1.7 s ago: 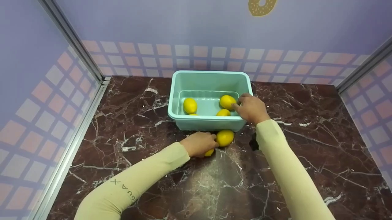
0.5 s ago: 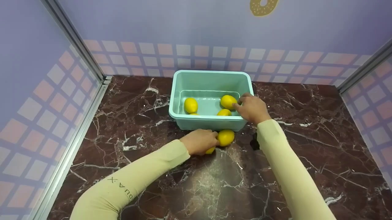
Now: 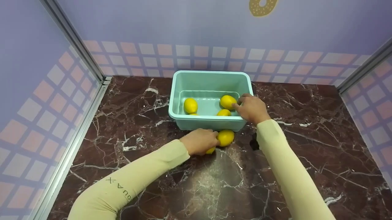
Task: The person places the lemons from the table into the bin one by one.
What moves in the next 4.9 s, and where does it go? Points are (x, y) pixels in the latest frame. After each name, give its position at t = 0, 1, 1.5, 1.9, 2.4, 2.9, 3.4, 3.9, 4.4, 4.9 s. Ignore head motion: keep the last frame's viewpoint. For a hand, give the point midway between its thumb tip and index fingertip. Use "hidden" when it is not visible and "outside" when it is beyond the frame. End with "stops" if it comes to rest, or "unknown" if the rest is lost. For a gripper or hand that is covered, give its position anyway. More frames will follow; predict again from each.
yellow lemon: (209, 148) (209, 146) (210, 145) (210, 142) (211, 140) (212, 139) (214, 137) (216, 134) (218, 128) (219, 124)
left hand: (211, 145) (209, 145) (210, 141) (212, 137) (213, 135) (213, 135) (214, 132) (214, 131) (215, 125) (215, 121)

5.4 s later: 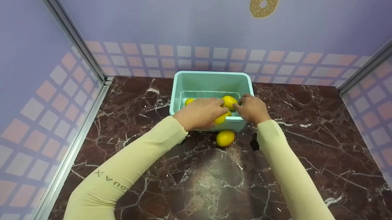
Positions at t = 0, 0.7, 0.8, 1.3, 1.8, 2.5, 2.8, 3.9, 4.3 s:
yellow lemon: (219, 118) (218, 114) (219, 113) (222, 108) (222, 105) (219, 101) (219, 100) (219, 96) (216, 103)
left hand: (217, 116) (217, 112) (218, 112) (220, 108) (220, 104) (217, 101) (217, 99) (216, 95) unknown

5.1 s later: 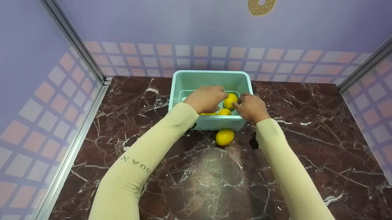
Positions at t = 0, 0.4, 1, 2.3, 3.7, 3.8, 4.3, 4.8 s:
left hand: (219, 102) (220, 107) (223, 111) (228, 121) (228, 129) (228, 129) (228, 132) (228, 134)

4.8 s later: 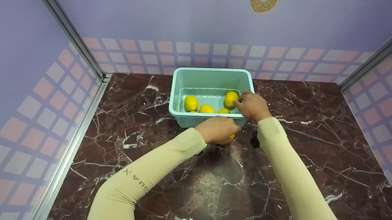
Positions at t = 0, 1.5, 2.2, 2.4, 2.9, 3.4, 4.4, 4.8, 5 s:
yellow lemon: (226, 136) (226, 136) (229, 138) (229, 139) (228, 141) stops
left hand: (229, 133) (226, 135) (229, 137) (228, 137) (228, 138) (226, 140) stops

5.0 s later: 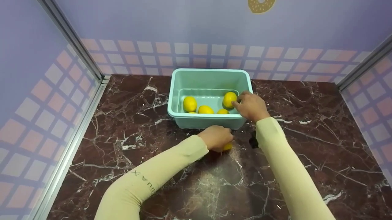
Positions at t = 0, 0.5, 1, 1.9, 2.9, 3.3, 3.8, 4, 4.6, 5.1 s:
yellow lemon: (225, 144) (224, 143) (226, 141) (228, 139) (230, 137) (231, 135) (232, 133) (233, 130) (233, 125) (229, 118)
left hand: (224, 141) (224, 139) (225, 138) (226, 135) (228, 133) (228, 131) (230, 129) (230, 128) (228, 122) (227, 115)

